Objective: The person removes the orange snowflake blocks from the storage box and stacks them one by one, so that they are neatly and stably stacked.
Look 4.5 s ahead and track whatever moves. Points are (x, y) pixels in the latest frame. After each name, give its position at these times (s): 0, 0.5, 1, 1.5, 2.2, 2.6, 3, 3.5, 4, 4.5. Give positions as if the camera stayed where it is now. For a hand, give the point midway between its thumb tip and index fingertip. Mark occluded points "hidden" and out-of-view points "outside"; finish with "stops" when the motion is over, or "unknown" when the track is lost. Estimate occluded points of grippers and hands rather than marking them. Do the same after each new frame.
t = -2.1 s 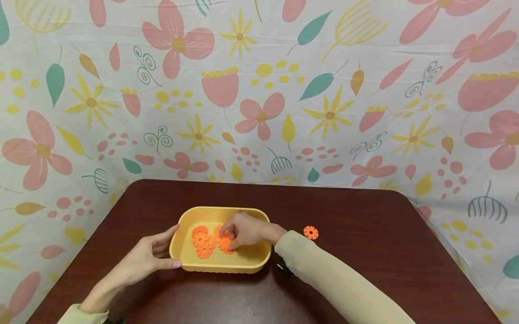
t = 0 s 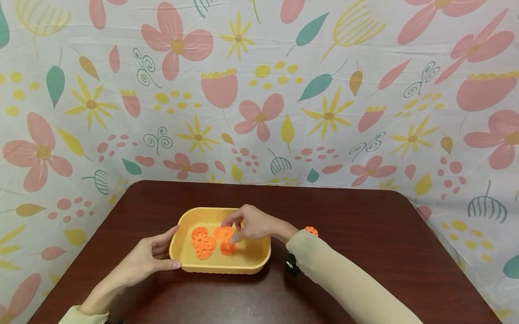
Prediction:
orange snowflake block: (227, 234) (238, 223) (262, 215) (291, 214) (312, 225) (314, 231) stops
right hand: (235, 236) (246, 224) (270, 216) (299, 216) (319, 226) (322, 230) (321, 231) stops

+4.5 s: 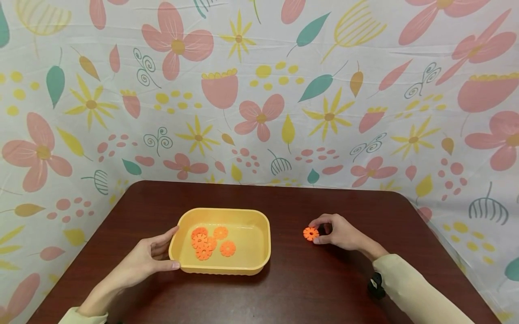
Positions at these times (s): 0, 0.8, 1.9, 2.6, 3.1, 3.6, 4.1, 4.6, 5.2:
right hand: (320, 234) (318, 235) (318, 234) (308, 228) (295, 226) (269, 229) (246, 242) (238, 249) (237, 251)

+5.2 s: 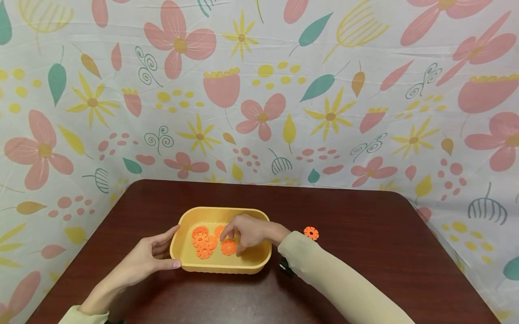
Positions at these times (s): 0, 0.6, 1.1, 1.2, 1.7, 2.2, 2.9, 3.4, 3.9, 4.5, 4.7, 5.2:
orange snowflake block: (229, 248) (227, 248) (227, 248) (225, 249) (224, 243) (225, 239) (241, 226) (262, 217) (286, 216) (308, 223) (313, 227) (320, 230)
right hand: (238, 250) (235, 251) (234, 251) (234, 251) (233, 245) (234, 242) (248, 227) (269, 219) (294, 218) (316, 226) (321, 229) (327, 232)

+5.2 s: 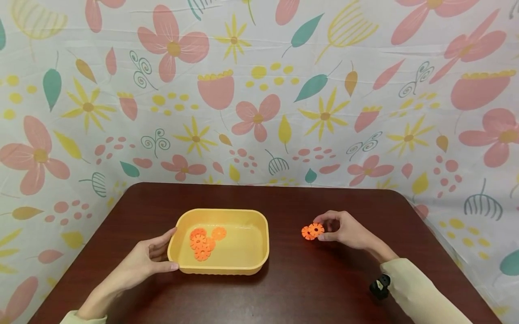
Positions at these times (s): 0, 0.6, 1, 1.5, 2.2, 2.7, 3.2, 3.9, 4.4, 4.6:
right hand: (324, 231) (321, 232) (319, 232) (318, 232) (316, 233) (316, 233) (315, 231) (287, 221) (245, 233) (236, 237)

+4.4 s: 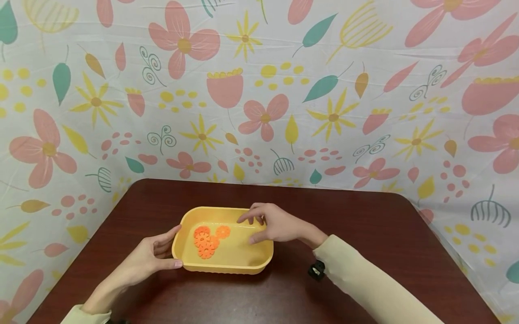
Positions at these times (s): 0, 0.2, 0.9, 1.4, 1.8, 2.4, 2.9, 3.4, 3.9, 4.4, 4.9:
orange snowflake block: (223, 232) (223, 232) (223, 232) (223, 231) (222, 233) (226, 241) stops
right hand: (251, 233) (241, 236) (230, 241) (231, 237) (232, 239) (235, 243) stops

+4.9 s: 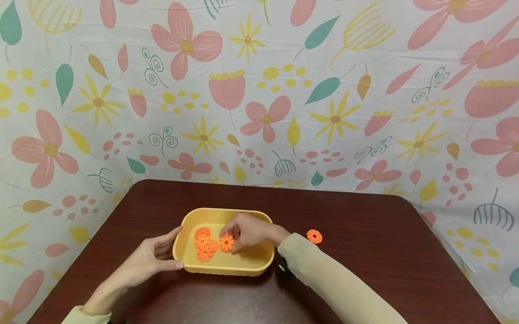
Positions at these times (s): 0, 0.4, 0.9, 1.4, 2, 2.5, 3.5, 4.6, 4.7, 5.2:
orange snowflake block: (227, 242) (228, 237) (236, 230) (260, 221) (300, 222) (317, 230) (317, 235) stops
right hand: (234, 246) (235, 241) (243, 231) (267, 222) (307, 223) (324, 231) (325, 235) stops

